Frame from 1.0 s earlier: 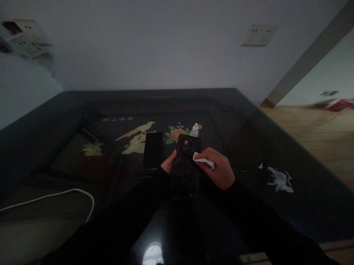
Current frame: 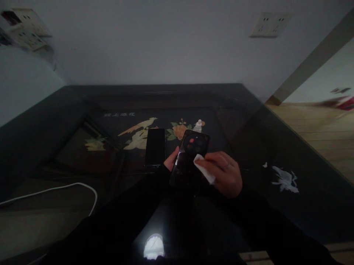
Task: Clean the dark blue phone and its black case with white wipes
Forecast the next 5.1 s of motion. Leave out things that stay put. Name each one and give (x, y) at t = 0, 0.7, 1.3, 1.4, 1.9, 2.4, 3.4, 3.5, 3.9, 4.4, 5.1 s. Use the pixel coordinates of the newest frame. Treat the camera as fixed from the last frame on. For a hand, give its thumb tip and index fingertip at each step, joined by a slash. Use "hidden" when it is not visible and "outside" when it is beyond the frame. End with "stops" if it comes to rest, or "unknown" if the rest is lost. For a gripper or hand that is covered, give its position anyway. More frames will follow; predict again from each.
black phone case: (189, 158) (186, 154) (187, 153) (191, 156) (193, 152) (191, 152) (187, 154) (186, 154) (185, 154) (191, 155) (191, 142)
folded white wipe: (204, 169) (193, 170) (194, 168) (181, 182) (179, 172) (185, 162) (187, 179) (186, 182) (199, 159) (184, 181) (180, 155)
right hand: (201, 169)/(194, 166) (201, 182)/(187, 174) (199, 190)/(187, 173) (192, 196)/(179, 180) (185, 186)/(174, 172) (186, 188)/(175, 173) (196, 193)/(184, 177) (198, 198)/(184, 181) (201, 187)/(190, 171) (195, 195)/(183, 176) (181, 168)/(173, 154)

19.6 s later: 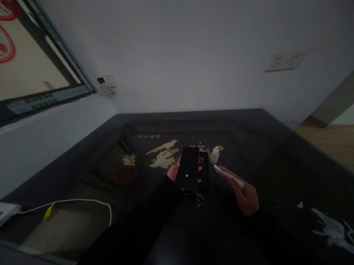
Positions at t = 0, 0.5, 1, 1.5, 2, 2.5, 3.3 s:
dark blue phone: (189, 169) (198, 168) (197, 175) (195, 172) (196, 173) (194, 176) (194, 175)
folded white wipe: (228, 176) (199, 185) (203, 179) (200, 184) (196, 197) (206, 178) (203, 185)
left hand: (181, 163)/(187, 154) (187, 169)/(196, 162) (186, 171)/(193, 164) (185, 166)/(194, 162) (185, 169)/(193, 163) stops
right hand: (228, 179)/(223, 168) (207, 191)/(195, 181) (205, 194)/(196, 185) (203, 195)/(195, 185) (204, 200)/(194, 194) (209, 194)/(199, 184) (211, 187)/(203, 177)

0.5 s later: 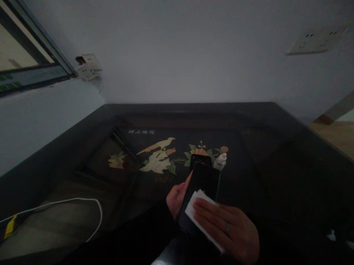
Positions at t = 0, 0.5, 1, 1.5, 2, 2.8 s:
dark blue phone: (200, 190) (198, 199) (197, 196) (198, 196) (195, 200) (196, 203)
folded white wipe: (202, 215) (205, 201) (202, 208) (196, 228) (211, 202) (206, 210)
right hand: (213, 224)/(197, 212) (209, 225)/(197, 209) (206, 225)/(195, 210) (207, 233)/(193, 223) (214, 226)/(201, 210) (217, 213)/(206, 199)

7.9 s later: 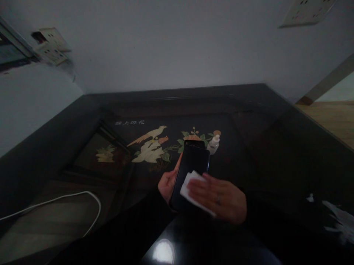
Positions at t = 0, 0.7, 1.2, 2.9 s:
folded white wipe: (195, 191) (201, 200) (200, 214) (177, 215)
right hand: (202, 205)/(189, 196) (209, 214)/(194, 206) (209, 224)/(194, 217) (189, 222)/(174, 210)

